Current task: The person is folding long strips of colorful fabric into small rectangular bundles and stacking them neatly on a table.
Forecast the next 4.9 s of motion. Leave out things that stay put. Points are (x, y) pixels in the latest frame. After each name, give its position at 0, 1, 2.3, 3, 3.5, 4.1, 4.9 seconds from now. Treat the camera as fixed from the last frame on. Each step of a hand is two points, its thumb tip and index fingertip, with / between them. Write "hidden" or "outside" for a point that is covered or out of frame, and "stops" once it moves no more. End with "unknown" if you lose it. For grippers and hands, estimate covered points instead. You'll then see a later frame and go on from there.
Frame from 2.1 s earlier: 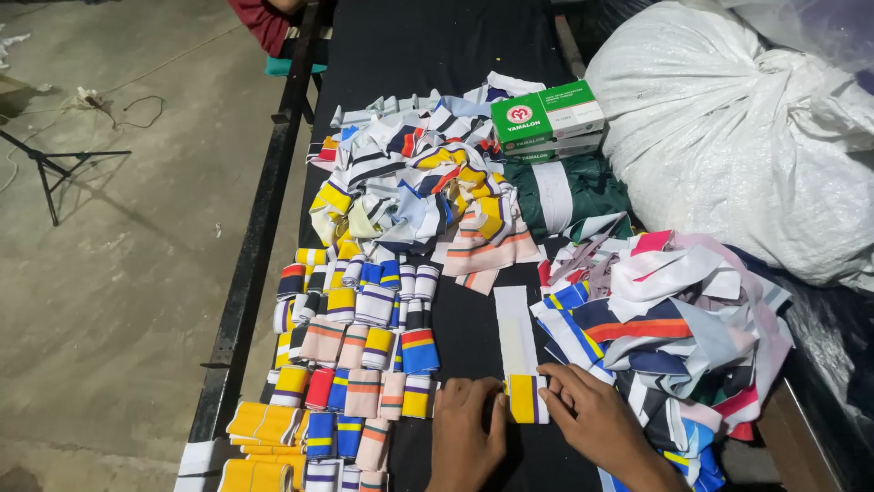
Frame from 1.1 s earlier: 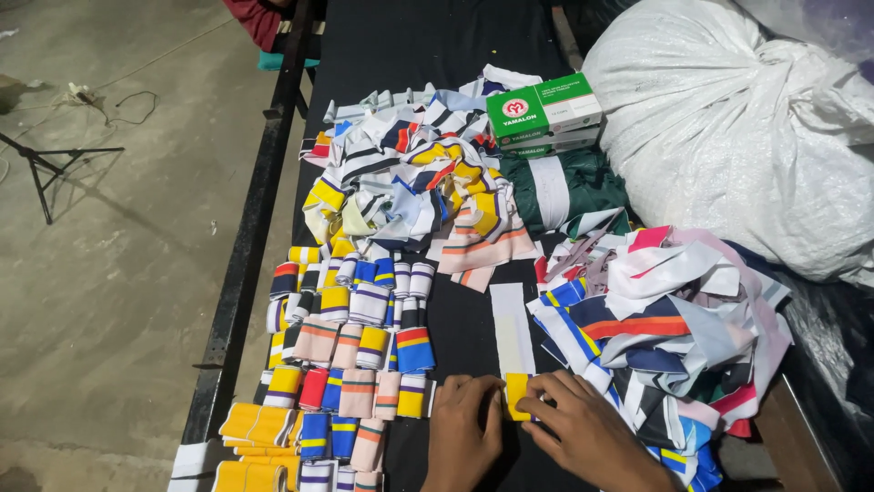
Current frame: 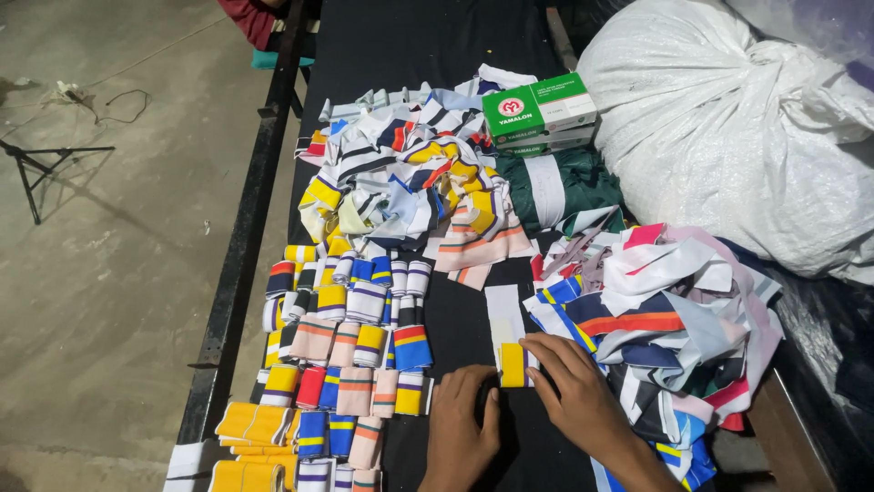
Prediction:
right hand: (532, 371)/(520, 342) (529, 389)/(518, 375) (540, 385)/(528, 364) (531, 399)/(525, 389) (531, 376)/(523, 345) (538, 383)/(527, 360) (543, 383)/(528, 361)

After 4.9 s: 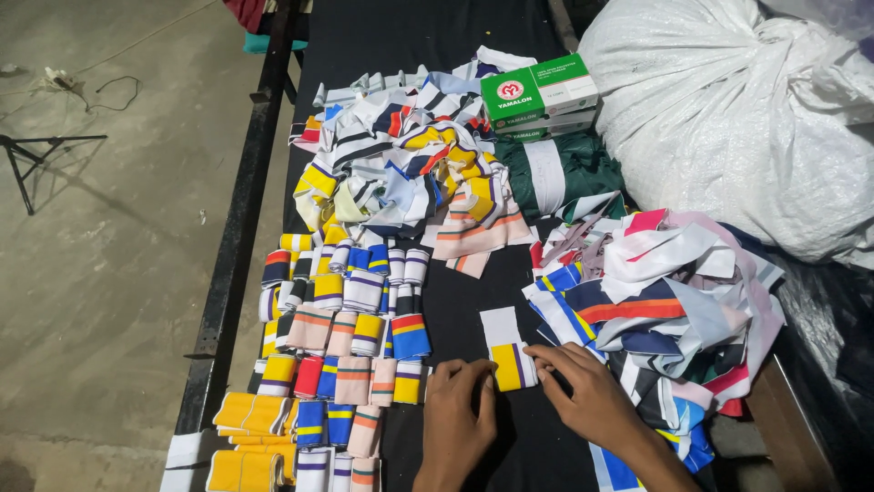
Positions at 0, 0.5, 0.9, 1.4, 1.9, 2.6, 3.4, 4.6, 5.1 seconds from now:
yellow, white and purple striped fabric strip: (511, 358) (509, 359) (504, 346) (499, 332) (509, 357) (509, 382) (507, 381) (490, 365) (396, 443)
left hand: (490, 382)/(491, 365) (487, 378)/(489, 363) (479, 375)/(480, 357) (479, 374)/(483, 357) (492, 377)/(482, 344) (506, 382)/(501, 374) (504, 382)/(498, 358) (478, 387)/(480, 369) (611, 463)/(616, 447)
right hand: (541, 371)/(526, 350) (526, 400)/(525, 377) (518, 356)/(517, 346) (510, 355)/(503, 336) (515, 357)/(509, 345) (515, 377)/(507, 368) (512, 382)/(507, 369) (503, 366)/(519, 354) (406, 432)/(425, 430)

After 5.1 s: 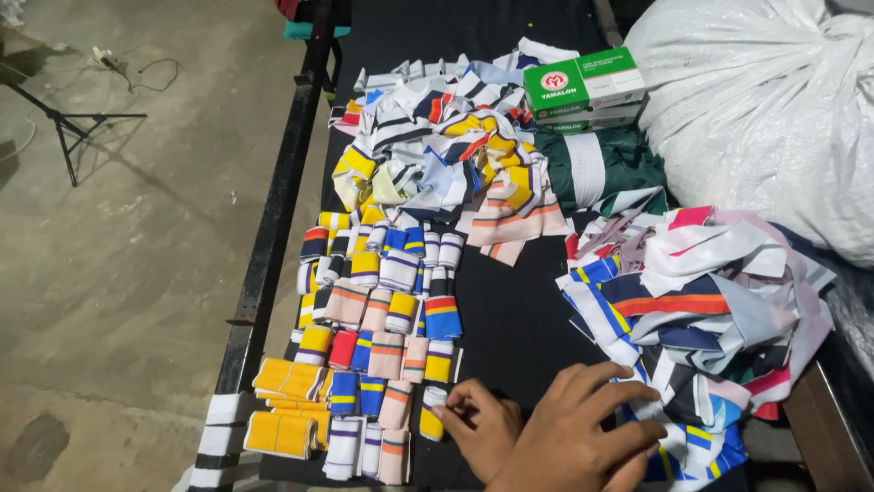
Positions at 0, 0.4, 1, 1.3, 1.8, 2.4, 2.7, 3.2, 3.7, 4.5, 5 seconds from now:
yellow, white and purple striped fabric strip: (519, 186) (519, 186) (519, 186) (519, 186) (529, 186) (540, 320) (540, 329) (554, 333) (555, 332) (540, 334) (541, 310)
left hand: (657, 443)/(662, 428) (659, 437)/(659, 427) (572, 348)/(579, 342) (577, 364)/(581, 356) (578, 361)/(581, 357) (547, 345)/(555, 331) (546, 357)/(543, 363) (598, 390)/(561, 406) (573, 373)/(580, 345) (547, 377)/(552, 365) (529, 393)/(558, 369)
right hand: (435, 409)/(454, 408) (422, 405)/(429, 404) (562, 299)/(547, 305) (533, 237)/(524, 229) (544, 210)/(544, 206) (547, 357)/(551, 350) (567, 375)/(558, 349) (613, 334)/(603, 323) (647, 325)/(630, 304) (556, 302)/(550, 288) (579, 175)/(588, 140)

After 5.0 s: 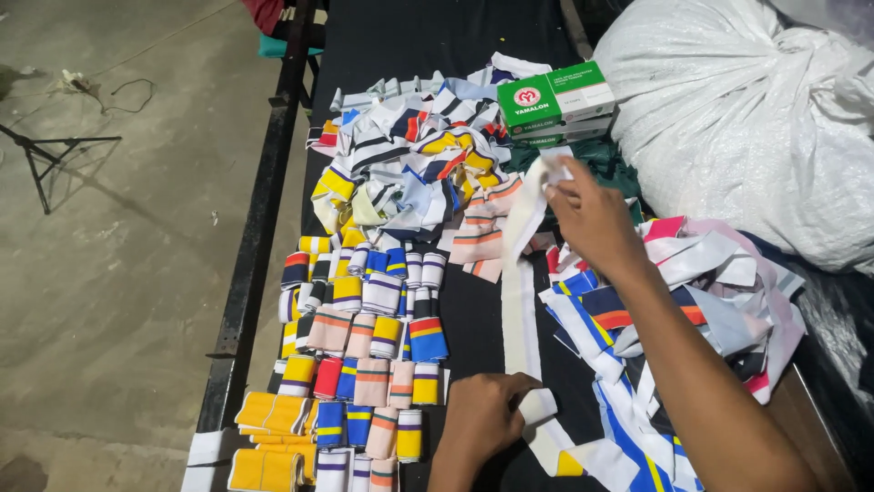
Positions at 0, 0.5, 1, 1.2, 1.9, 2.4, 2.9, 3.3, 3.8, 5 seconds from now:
yellow, white and purple striped fabric strip: (520, 328) (519, 326) (521, 321) (519, 320) (522, 307) (524, 305) stops
left hand: (513, 410)/(541, 385) (526, 389)/(538, 379) (520, 381)/(521, 371) (527, 383)/(523, 367) (538, 397)/(538, 387) (527, 401)/(531, 401) (504, 410)/(525, 409) (518, 396)/(517, 385) (521, 394)/(522, 375) (501, 399)/(520, 374)
right hand: (549, 193)/(557, 158) (520, 321)/(512, 289) (519, 340)/(511, 321) (513, 316)/(505, 285) (516, 308)/(508, 279) (548, 389)/(535, 387) (537, 426)/(536, 430) (544, 409)/(533, 384) (549, 406)/(559, 398) (550, 383)/(542, 368)

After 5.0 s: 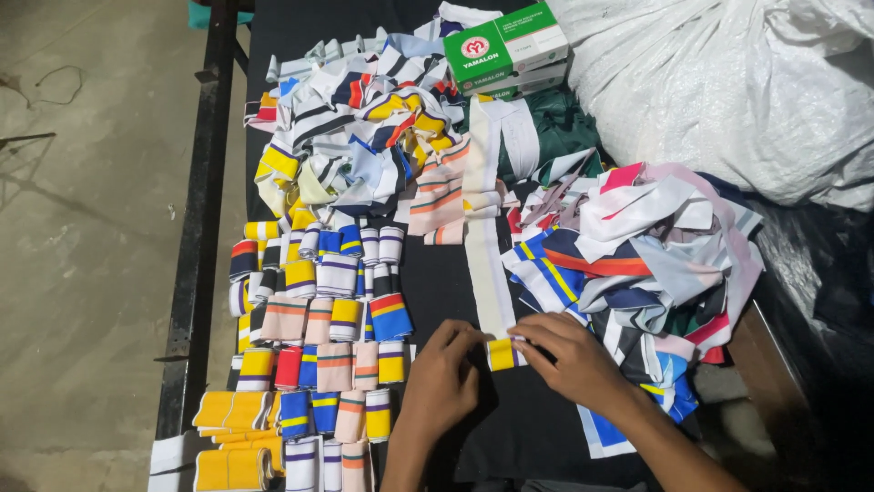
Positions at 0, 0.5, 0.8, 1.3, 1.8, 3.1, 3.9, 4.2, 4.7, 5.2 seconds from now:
left hand: (469, 369)/(486, 341) (496, 354)/(490, 340) (488, 354)/(487, 338) (502, 364)/(493, 344) (494, 360)/(495, 349) (482, 351)/(485, 334) (483, 344)/(482, 322) (488, 343)/(487, 331) (496, 344)/(489, 335) (493, 344)/(495, 333)
right hand: (517, 347)/(508, 332) (517, 344)/(507, 328) (535, 366)/(512, 345) (517, 353)/(507, 344) (521, 348)/(511, 340) (518, 339)/(505, 316) (522, 327)/(515, 313) (526, 332)/(521, 311) (520, 331)/(509, 308) (523, 351)/(511, 342)

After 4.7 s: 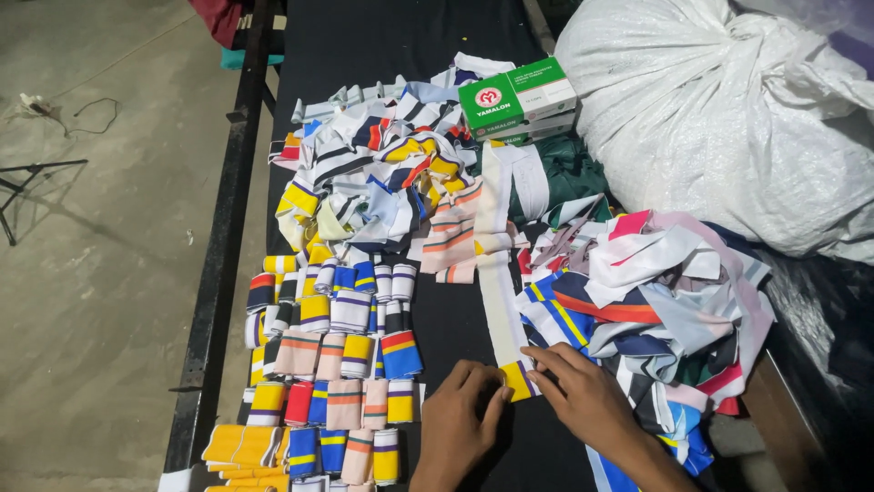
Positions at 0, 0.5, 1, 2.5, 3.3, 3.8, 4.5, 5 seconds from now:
yellow, white and purple striped fabric strip: (498, 295) (500, 297) (501, 304) (504, 308) (502, 310) (501, 303) (502, 302) (500, 313)
left hand: (508, 388)/(501, 378) (505, 389)/(507, 377) (500, 392)/(502, 390) (509, 413)/(506, 415) (503, 398)/(507, 399) (491, 388)/(484, 369) (493, 394)/(488, 364) (486, 387)/(488, 376)
right hand: (532, 375)/(522, 351) (535, 396)/(523, 386) (529, 415)/(523, 410) (539, 400)/(524, 380) (526, 431)/(521, 422) (534, 385)/(524, 354) (525, 414)/(521, 389) (530, 427)/(529, 422)

